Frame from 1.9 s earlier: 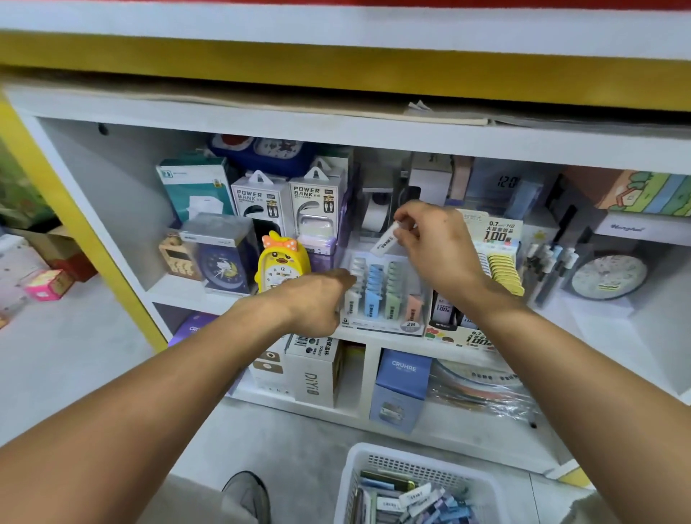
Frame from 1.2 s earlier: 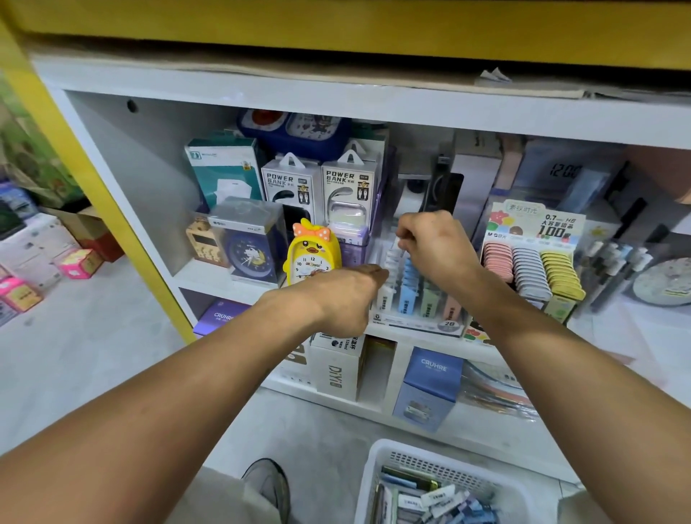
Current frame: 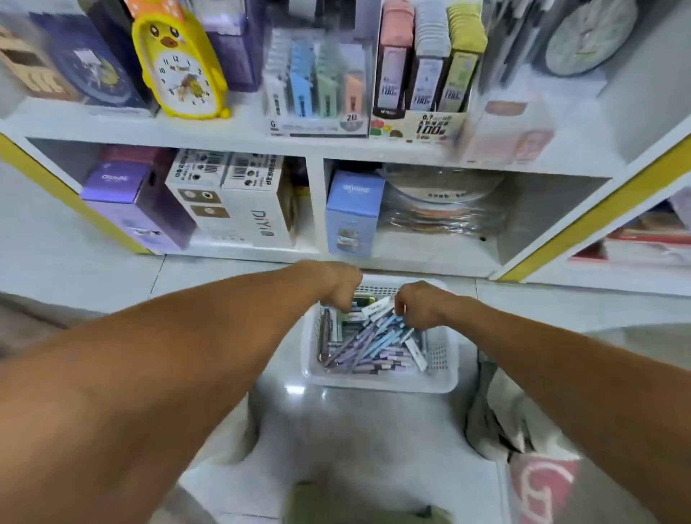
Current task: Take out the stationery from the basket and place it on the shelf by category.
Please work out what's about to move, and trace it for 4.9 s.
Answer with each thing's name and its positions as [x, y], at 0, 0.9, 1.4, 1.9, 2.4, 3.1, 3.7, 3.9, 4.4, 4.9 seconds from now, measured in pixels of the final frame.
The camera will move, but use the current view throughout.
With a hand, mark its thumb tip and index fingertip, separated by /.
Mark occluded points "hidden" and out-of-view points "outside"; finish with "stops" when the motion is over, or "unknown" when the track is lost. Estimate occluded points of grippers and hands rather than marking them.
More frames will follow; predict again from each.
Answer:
bunch of pastel mechanical pencils: [373, 338] [390, 328] [381, 328] [380, 323] [388, 325] [387, 298] [419, 167] [392, 83] outside outside
green pencil lead case: hidden hidden hidden hidden hidden [368, 333] [383, 246] [394, 186] [399, 86] outside
purple mechanical pencil: hidden hidden hidden hidden hidden hidden hidden hidden [348, 30] [282, 17]
left hand: [347, 313]/[340, 305] [370, 358]/[367, 328] [358, 347]/[358, 334] [345, 329]/[353, 314] [351, 339]/[367, 318] [381, 326]/[387, 315] [415, 227]/[421, 210] [401, 150]/[394, 125] [348, 22]/outside [279, 16]/outside
right hand: [412, 317]/[409, 319] [410, 347]/[395, 330] [408, 337]/[397, 316] [413, 334]/[413, 312] [419, 340]/[414, 320] [412, 329]/[409, 321] [408, 245]/[420, 268] [383, 184]/[404, 189] [416, 110]/[405, 56] outside

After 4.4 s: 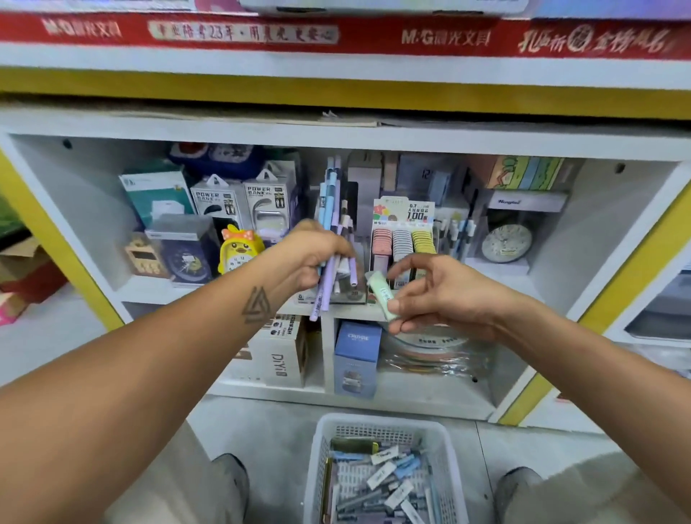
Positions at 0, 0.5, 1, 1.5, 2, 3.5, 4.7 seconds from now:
bunch of pastel mechanical pencils: [329, 232] [294, 228] [283, 226] [279, 229] [282, 228] [339, 229] [409, 234]
green pencil lead case: [381, 294] [369, 244] [347, 222] [339, 240] [341, 239] hidden hidden
purple mechanical pencil: [352, 259] [314, 248] [302, 247] [300, 247] [304, 247] [422, 235] [475, 244]
white pencil lead case: hidden hidden hidden hidden hidden [353, 255] [423, 262]
left hand: [352, 258]/[343, 241] [313, 250]/[314, 235] [300, 248]/[305, 234] [299, 247]/[304, 231] [302, 249]/[305, 237] [364, 248]/[363, 237] [436, 255]/[433, 246]
right hand: [392, 309]/[384, 277] [369, 234]/[375, 229] [354, 218]/[349, 211] [352, 234]/[342, 234] [356, 234]/[346, 235] [438, 195]/[439, 192] [478, 229]/[482, 230]

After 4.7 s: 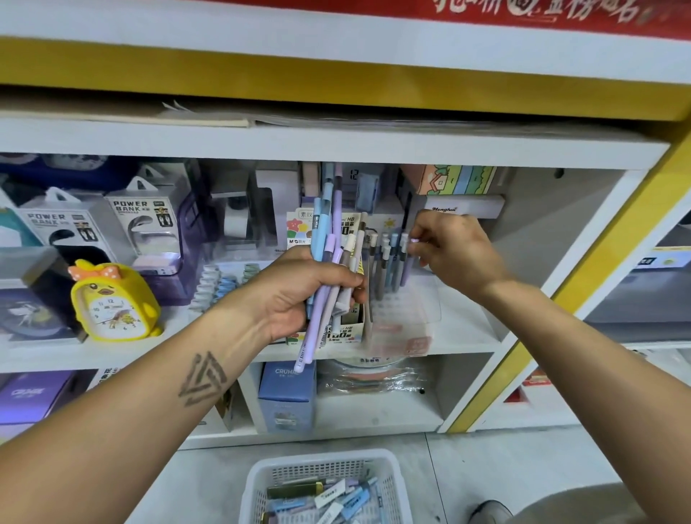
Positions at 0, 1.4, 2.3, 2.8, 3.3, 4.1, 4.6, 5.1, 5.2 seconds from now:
bunch of pastel mechanical pencils: [325, 261] [314, 259] [321, 263] [340, 266] [326, 260] [248, 257] [187, 257] [140, 259] [130, 259]
white pencil lead case: [344, 296] [331, 292] [337, 299] [360, 290] [369, 269] [333, 262] [281, 261] [239, 279] [229, 280]
pale gray mechanical pencil: hidden hidden hidden hidden hidden hidden [206, 287] [161, 289] [151, 291]
left hand: [360, 288]/[357, 274] [350, 283]/[345, 268] [357, 292]/[355, 277] [375, 291]/[381, 275] [363, 286]/[374, 269] [287, 255]/[286, 250] [226, 266]/[218, 257] [177, 270]/[165, 264] [169, 271]/[159, 264]
right hand: [411, 244]/[416, 246] [398, 238]/[398, 235] [390, 232]/[380, 224] [372, 259]/[370, 259] [385, 259]/[374, 247] [315, 263]/[326, 248] [296, 242]/[289, 239] [265, 283]/[252, 278] [259, 283]/[244, 279]

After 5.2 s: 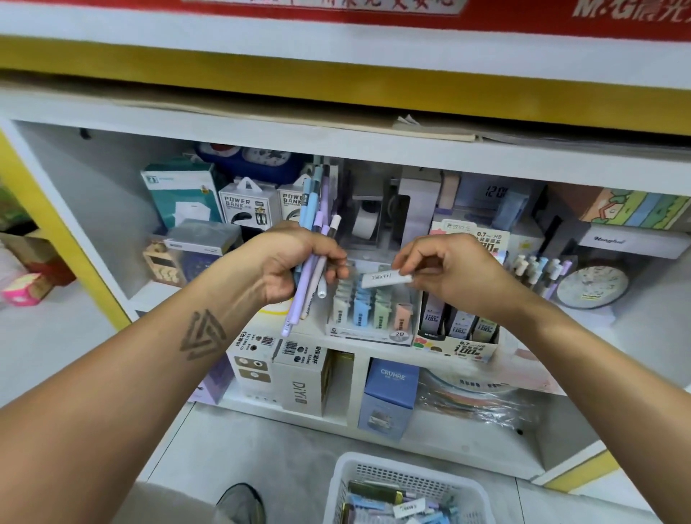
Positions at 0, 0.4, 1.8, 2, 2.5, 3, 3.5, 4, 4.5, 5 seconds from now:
bunch of pastel mechanical pencils: [312, 246] [292, 242] [380, 257] [418, 267] [476, 282] [495, 289] [497, 298] [503, 307] [491, 299] [498, 306]
white pencil lead case: [385, 279] [367, 242] hidden hidden hidden hidden hidden hidden hidden hidden
pale gray mechanical pencil: [323, 277] [305, 279] [395, 280] [459, 280] [585, 287] [569, 297] [555, 301] hidden hidden hidden
purple mechanical pencil: hidden hidden hidden hidden hidden hidden [537, 258] [556, 267] [601, 294] [580, 299]
left hand: [338, 262]/[334, 254] [321, 264]/[318, 257] [420, 276]/[435, 263] [457, 282]/[474, 276] [521, 286]/[510, 281] [540, 297]/[526, 294] [538, 308]/[534, 305] [542, 333]/[537, 326] [531, 308]/[525, 303] [527, 315]/[531, 309]
right hand: [409, 286]/[403, 281] [382, 233]/[380, 222] [418, 240]/[408, 242] [477, 239]/[467, 237] [616, 248]/[618, 245] [586, 273]/[584, 268] [571, 277]/[560, 273] [601, 238]/[592, 231] [629, 246]/[623, 241] [595, 273]/[602, 275]

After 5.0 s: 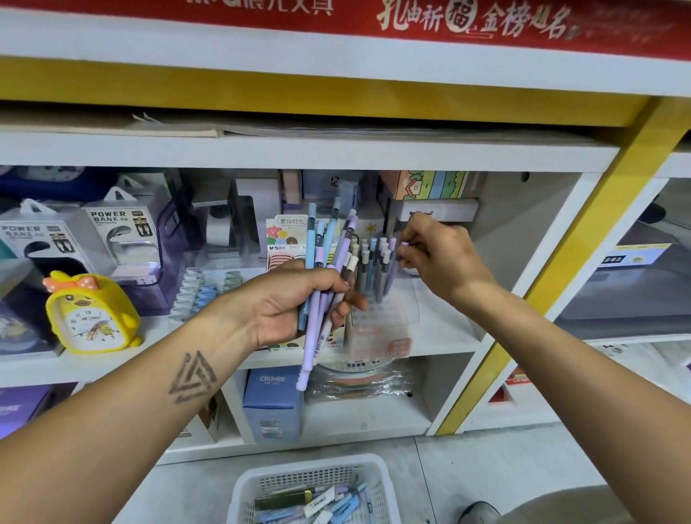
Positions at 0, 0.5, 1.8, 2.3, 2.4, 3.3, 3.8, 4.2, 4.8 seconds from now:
bunch of pastel mechanical pencils: [320, 292] [319, 291] [292, 279] [305, 284] [306, 284] [317, 289] [283, 281] [289, 288] [289, 290]
pale gray mechanical pencil: hidden hidden [392, 265] [384, 277] [384, 278] hidden hidden hidden hidden
pale pink mechanical pencil: hidden hidden hidden [329, 287] [330, 287] [341, 300] [374, 257] [358, 276] [356, 275]
gray mechanical pencil: hidden hidden hidden hidden hidden [334, 291] [303, 285] [311, 290] [312, 295]
left hand: [345, 295]/[348, 288] [347, 292]/[349, 285] [322, 275]/[329, 272] [337, 283]/[345, 283] [339, 284]/[346, 283] [349, 291]/[357, 288] [318, 277]/[323, 275] [324, 281]/[329, 278] [325, 286]/[331, 280]
right hand: [405, 244]/[408, 245] [400, 249]/[400, 252] [396, 231]/[400, 229] [386, 257]/[390, 254] [385, 259]/[389, 254] [361, 246]/[362, 242] [377, 224]/[382, 221] [364, 250]/[366, 256] [362, 244]/[364, 250]

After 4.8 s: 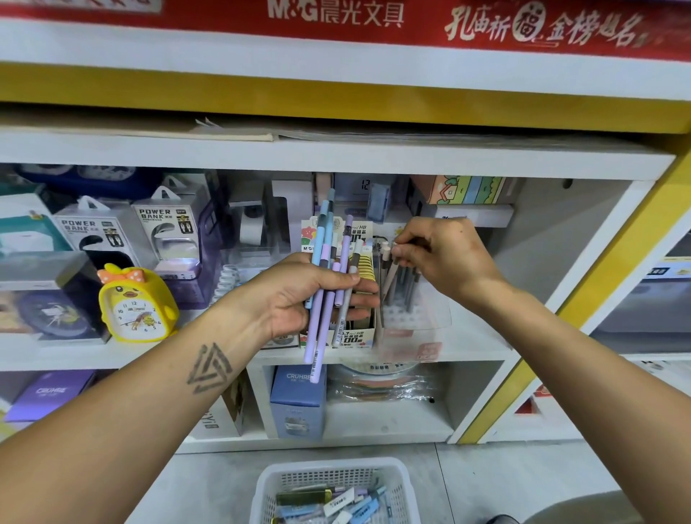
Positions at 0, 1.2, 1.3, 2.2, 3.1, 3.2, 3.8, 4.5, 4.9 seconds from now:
bunch of pastel mechanical pencils: [325, 290] [336, 289] [333, 289] [333, 290] [345, 298] [337, 302] [324, 291] [328, 295] [352, 303]
gray mechanical pencil: [347, 296] [365, 293] [402, 270] [400, 282] hidden hidden hidden hidden hidden
pale pink mechanical pencil: hidden hidden hidden hidden [376, 266] [386, 254] [404, 281] [401, 294] hidden
purple mechanical pencil: hidden [361, 259] [354, 259] [356, 256] [380, 274] [368, 282] [351, 258] [361, 264] [393, 275]
left hand: [360, 288]/[365, 282] [371, 288]/[379, 286] [365, 283]/[371, 282] [365, 283]/[372, 277] [378, 304]/[387, 299] [370, 306]/[382, 301] [356, 282]/[358, 279] [363, 289]/[369, 287] [392, 302]/[404, 301]
right hand: [396, 247]/[398, 253] [385, 244]/[385, 242] [413, 228]/[409, 224] [406, 260]/[407, 256] [394, 232]/[393, 239] [416, 218]/[413, 220] [415, 254]/[414, 247] [405, 274]/[401, 277] [421, 227]/[417, 226]

